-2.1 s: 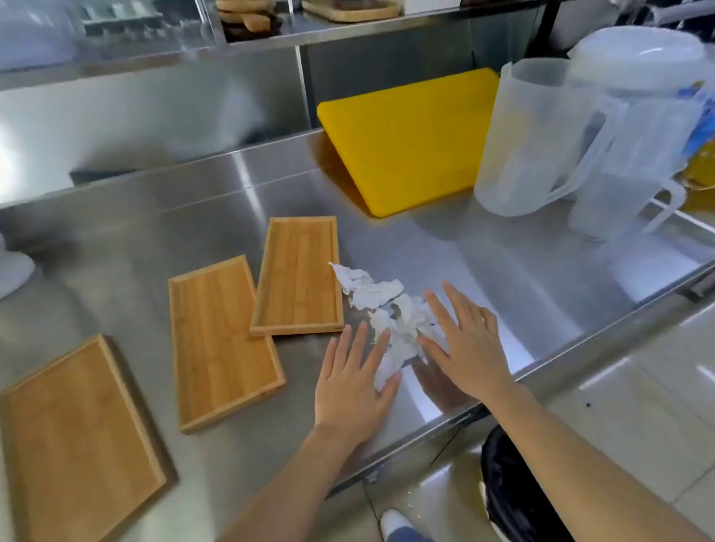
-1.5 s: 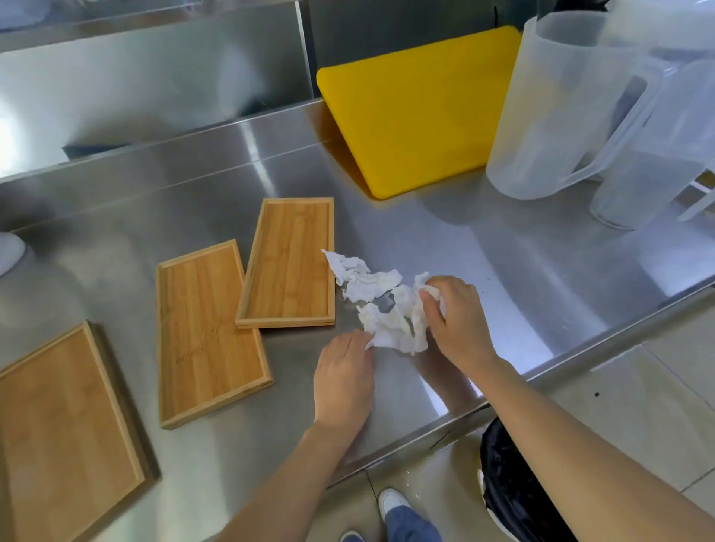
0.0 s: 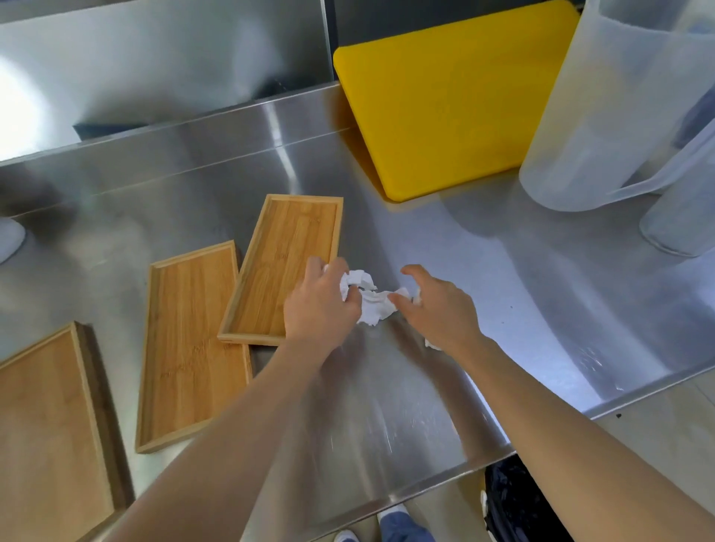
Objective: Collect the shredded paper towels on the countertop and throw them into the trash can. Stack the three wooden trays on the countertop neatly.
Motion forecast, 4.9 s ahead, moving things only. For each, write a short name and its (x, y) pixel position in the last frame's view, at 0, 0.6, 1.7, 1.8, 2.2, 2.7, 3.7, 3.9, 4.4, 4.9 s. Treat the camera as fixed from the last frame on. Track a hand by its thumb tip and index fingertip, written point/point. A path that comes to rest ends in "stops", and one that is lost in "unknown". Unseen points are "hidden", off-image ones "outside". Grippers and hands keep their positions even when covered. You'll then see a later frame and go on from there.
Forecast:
crumpled white paper towel: (353, 282) (353, 280) (671, 520) (658, 529) (577, 503) (522, 512) (522, 512) (522, 512) hidden hidden
crumpled white paper towel: (400, 302) (387, 310) outside outside (625, 540) (582, 540) (582, 540) (582, 540) hidden hidden
left hand: (352, 279)/(344, 264) (346, 275)/(337, 261) (708, 539)/(691, 534) outside (593, 510)/(588, 510) (544, 518)/(545, 486) outside outside (311, 303)/(289, 244) (179, 300)/(156, 255)
right hand: (394, 289)/(403, 266) (395, 302)/(406, 300) outside outside outside (545, 525)/(573, 510) outside outside (415, 313)/(463, 206) (265, 271)/(285, 194)

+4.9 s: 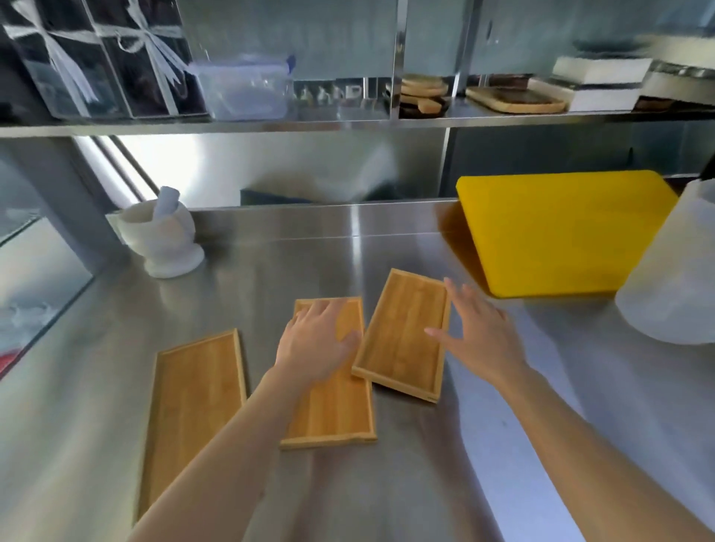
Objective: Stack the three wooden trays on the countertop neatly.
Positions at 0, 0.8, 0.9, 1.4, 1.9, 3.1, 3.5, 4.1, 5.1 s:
rectangular wooden tray: (404, 333) (412, 326) (413, 326) (406, 315) (348, 329) (312, 361) (304, 364) (273, 367) (273, 367)
rectangular wooden tray: (194, 413) (194, 413) (194, 413) (194, 413) (194, 413) (194, 413) (194, 413) (200, 421) (253, 344)
left hand: (358, 327)/(344, 292) (376, 351)/(371, 356) (375, 345)/(372, 350) (370, 319)/(369, 339) (306, 340)/(300, 376) (290, 380)/(278, 411) (253, 369)/(250, 371) (147, 443)/(139, 455) (193, 354)/(195, 364)
right hand: (424, 321)/(448, 271) (409, 351)/(444, 328) (423, 341)/(452, 334) (434, 327)/(434, 334) (385, 344)/(391, 357) (364, 372)/(374, 381) (347, 361)/(357, 360) (257, 427)/(257, 437) (291, 372)/(300, 383)

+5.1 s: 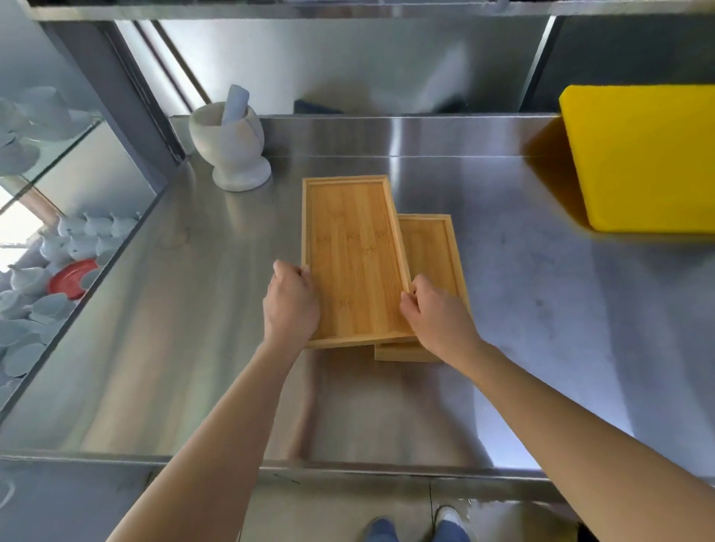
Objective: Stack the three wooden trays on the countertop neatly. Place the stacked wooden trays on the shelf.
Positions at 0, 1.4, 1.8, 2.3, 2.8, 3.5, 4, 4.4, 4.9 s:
rectangular wooden tray: (431, 263) (431, 263) (437, 345) (431, 350) (435, 361) (439, 366) (435, 351) (445, 233) outside
rectangular wooden tray: (404, 356) (404, 356) (433, 357) (424, 360) (425, 370) (430, 373) (427, 361) (436, 255) outside
rectangular wooden tray: (354, 259) (423, 277) (424, 277) (416, 277) (416, 283) (419, 285) (417, 279) (420, 190) outside
left hand: (300, 263)/(299, 274) (377, 279)/(384, 298) (394, 301)/(374, 297) (386, 290)/(379, 298) (385, 299)/(377, 299) (387, 309)/(386, 292) (384, 295)/(387, 279) (386, 204)/(393, 192) outside
right hand: (401, 289)/(411, 300) (466, 291)/(472, 298) (465, 292)/(455, 299) (461, 312)/(447, 303) (460, 322)/(446, 310) (458, 327)/(450, 307) (458, 309)/(448, 300) (464, 215)/(447, 212) outside

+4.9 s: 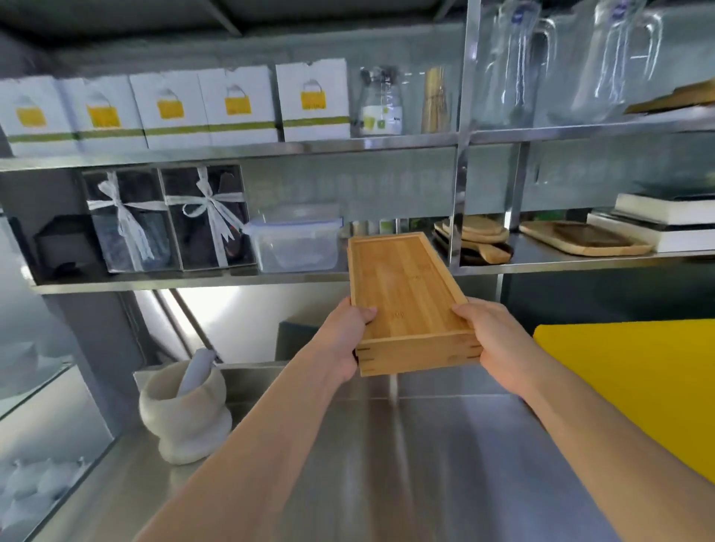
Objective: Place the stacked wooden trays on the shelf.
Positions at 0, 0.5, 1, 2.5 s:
rectangular wooden tray: (419, 356) (396, 283) (385, 270) (381, 259)
rectangular wooden tray: (420, 367) (397, 289) (384, 276) (381, 266)
rectangular wooden tray: (402, 287) (391, 251) (381, 245) (379, 239)
left hand: (374, 306)/(377, 299) (373, 261)/(372, 265) (356, 258)/(361, 261) (356, 257)/(353, 257)
right hand: (450, 301)/(433, 303) (419, 257)/(420, 260) (404, 249)/(401, 251) (408, 254)/(406, 265)

